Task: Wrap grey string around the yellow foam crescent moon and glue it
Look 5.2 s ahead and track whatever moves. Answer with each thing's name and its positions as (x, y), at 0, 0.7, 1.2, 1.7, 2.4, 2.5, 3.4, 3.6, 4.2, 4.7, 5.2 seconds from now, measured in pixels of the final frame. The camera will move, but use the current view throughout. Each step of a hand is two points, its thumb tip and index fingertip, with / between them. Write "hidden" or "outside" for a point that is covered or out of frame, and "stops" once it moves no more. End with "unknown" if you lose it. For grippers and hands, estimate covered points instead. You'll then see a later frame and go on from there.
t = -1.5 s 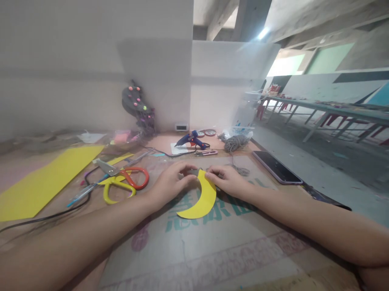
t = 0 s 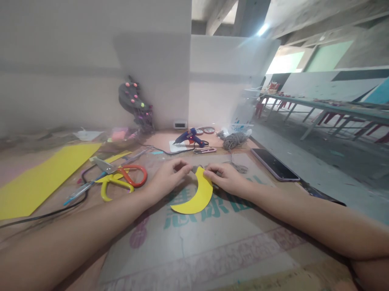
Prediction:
yellow foam crescent moon: (203, 197) (203, 201) (205, 209) (203, 193) (202, 191) (202, 192) (202, 187) (201, 183) (208, 163) (208, 160) (205, 143)
grey string: (196, 168) (197, 172) (200, 178) (194, 165) (192, 165) (193, 165) (191, 163) (190, 160) (198, 172) (199, 170) (214, 151)
left hand: (193, 166)/(191, 171) (197, 171)/(193, 180) (197, 178)/(194, 186) (192, 165)/(190, 174) (191, 163)/(189, 171) (191, 163)/(189, 172) (189, 161)/(188, 169) (188, 161)/(187, 167) (184, 158)/(186, 173) (192, 164)/(188, 174) (182, 157)/(183, 164)
right hand: (204, 172)/(205, 179) (206, 170)/(201, 162) (204, 174)/(202, 176) (210, 163)/(204, 161) (205, 173)/(203, 177) (205, 173)/(202, 176) (204, 174)/(205, 178) (204, 175)/(206, 177) (219, 173)/(215, 172) (216, 172)/(211, 172) (219, 153)/(218, 153)

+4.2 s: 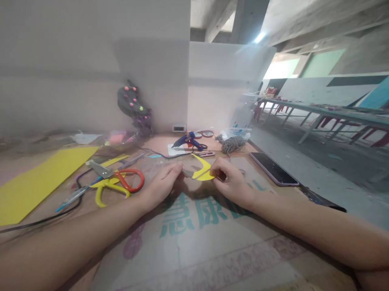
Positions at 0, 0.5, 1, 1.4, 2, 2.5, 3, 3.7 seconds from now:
yellow foam crescent moon: (206, 167) (206, 165) (203, 147) (202, 147) (201, 150) (212, 157) (214, 154) (204, 152)
grey string: (196, 177) (197, 175) (212, 156) (185, 165) (185, 166) (188, 172) (188, 166) (186, 157)
left hand: (182, 163)/(184, 177) (190, 169)/(186, 179) (180, 161)/(181, 169) (179, 160)/(182, 169) (179, 160)/(181, 169) (185, 166)/(184, 175) (189, 166)/(189, 176) (182, 160)/(178, 174)
right hand: (217, 177)/(214, 177) (214, 177)/(210, 177) (217, 157)/(217, 158) (201, 189)/(200, 190) (221, 164)/(212, 161) (210, 165)/(212, 170) (211, 162)/(213, 167) (210, 172)/(209, 174)

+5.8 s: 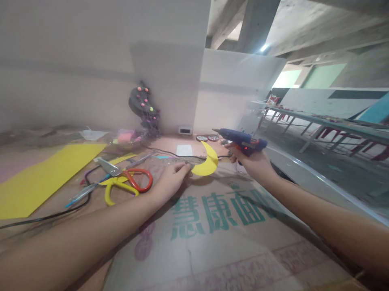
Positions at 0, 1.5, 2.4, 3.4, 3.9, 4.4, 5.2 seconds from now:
blue hot glue gun: (242, 141) (224, 177) hidden (227, 175) stops
right hand: (233, 147)/(229, 147) (217, 183)/(220, 184) unknown

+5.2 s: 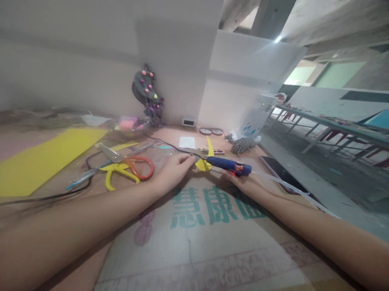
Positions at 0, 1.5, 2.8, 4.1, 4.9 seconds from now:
yellow foam crescent moon: (210, 154) (218, 155) (224, 171) (233, 178) (231, 178)
blue hot glue gun: (230, 167) (203, 136) stops
grey string: (201, 160) (198, 157) (217, 164) (207, 168) (205, 170)
left hand: (196, 157)/(194, 167) (197, 155)/(195, 167) (201, 165)/(195, 175) (204, 167)/(196, 178) (205, 169)/(197, 178)
right hand: (220, 171)/(221, 172) (209, 144)/(209, 139) (237, 155)/(232, 150) (212, 167)/(208, 167) (209, 169)/(209, 172)

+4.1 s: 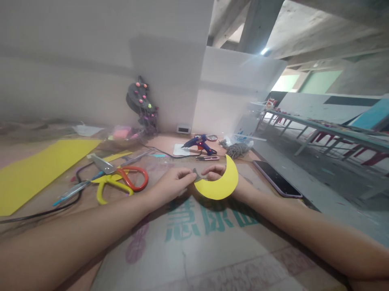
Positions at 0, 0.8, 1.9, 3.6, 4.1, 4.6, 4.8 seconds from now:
yellow foam crescent moon: (226, 184) (225, 184) (219, 165) (222, 161) (221, 162) (227, 161) (225, 162)
grey string: (201, 175) (200, 177) (194, 169) (197, 167) (196, 167) (199, 165) (196, 169)
left hand: (198, 175)/(190, 186) (199, 176)/(191, 187) (192, 167)/(191, 179) unknown
right hand: (206, 174)/(202, 174) (204, 176)/(204, 179) (205, 179)/(205, 183) (206, 171)/(207, 180) (207, 171)/(208, 181) stops

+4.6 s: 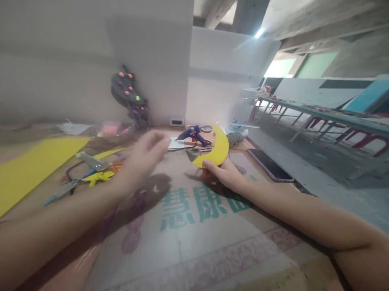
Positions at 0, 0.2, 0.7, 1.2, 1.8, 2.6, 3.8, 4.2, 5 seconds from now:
yellow foam crescent moon: (220, 150) (218, 152) (211, 159) (215, 182) (218, 182) (205, 156) (209, 152) (210, 155) (205, 154)
grey string: (191, 157) (189, 161) (184, 164) (187, 173) (190, 175) (180, 162) (190, 163) (191, 164) (192, 166)
right hand: (202, 162)/(205, 173) (201, 165)/(203, 174) (196, 178)/(192, 171) (195, 175)/(191, 172) (196, 171)/(196, 173) (207, 165)/(202, 168) (200, 167)/(200, 174) (198, 169)/(200, 170) (198, 169)/(199, 168)

